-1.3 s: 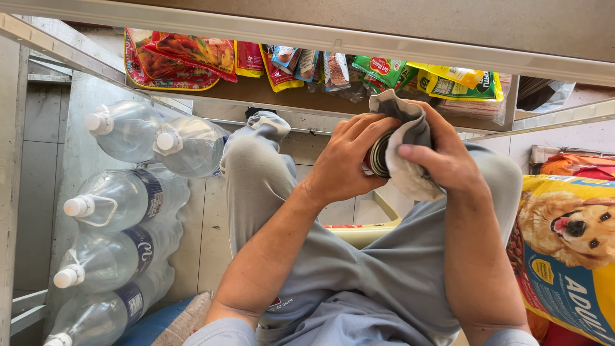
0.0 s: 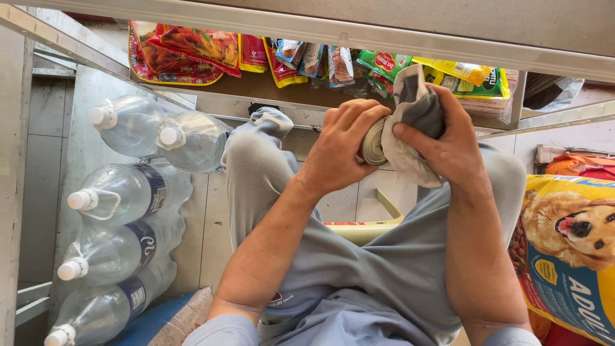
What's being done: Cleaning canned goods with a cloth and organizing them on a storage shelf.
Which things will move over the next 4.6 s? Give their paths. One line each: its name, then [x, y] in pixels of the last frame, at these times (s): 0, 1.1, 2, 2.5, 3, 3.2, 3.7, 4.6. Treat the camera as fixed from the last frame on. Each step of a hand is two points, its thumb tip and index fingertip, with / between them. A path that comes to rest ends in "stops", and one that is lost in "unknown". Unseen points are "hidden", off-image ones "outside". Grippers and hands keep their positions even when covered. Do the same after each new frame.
food can with red label: [375, 141] [372, 141] [371, 145] [372, 147] [368, 151] [367, 150] [364, 146] [362, 130]
grey and white cloth: [413, 125] [409, 141] [408, 145] [405, 131] [389, 139] [388, 143] [389, 146] [390, 140]
left hand: [376, 160]/[388, 109] [372, 161]/[387, 111] [370, 169]/[383, 118] [371, 168]/[385, 117] [362, 163]/[381, 116] [356, 164]/[377, 119] [354, 165]/[370, 124] [367, 140]/[371, 100]
right hand: [383, 138]/[406, 92] [382, 155]/[392, 111] [386, 164]/[389, 119] [382, 133]/[394, 100] [366, 145]/[375, 109] [359, 156]/[369, 113] [371, 170]/[379, 114] [382, 129]/[377, 117]

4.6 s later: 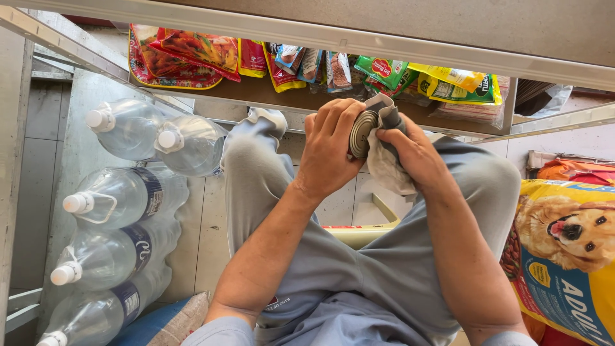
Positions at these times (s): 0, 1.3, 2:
food can with red label: [357, 135] [358, 153] [350, 120]
grey and white cloth: [386, 144] [378, 149] [426, 121]
left hand: [363, 144]/[366, 105] [347, 168]/[363, 137] [353, 136]/[345, 79]
right hand: [377, 133]/[373, 122] [358, 166]/[368, 121] [457, 93]/[448, 87]

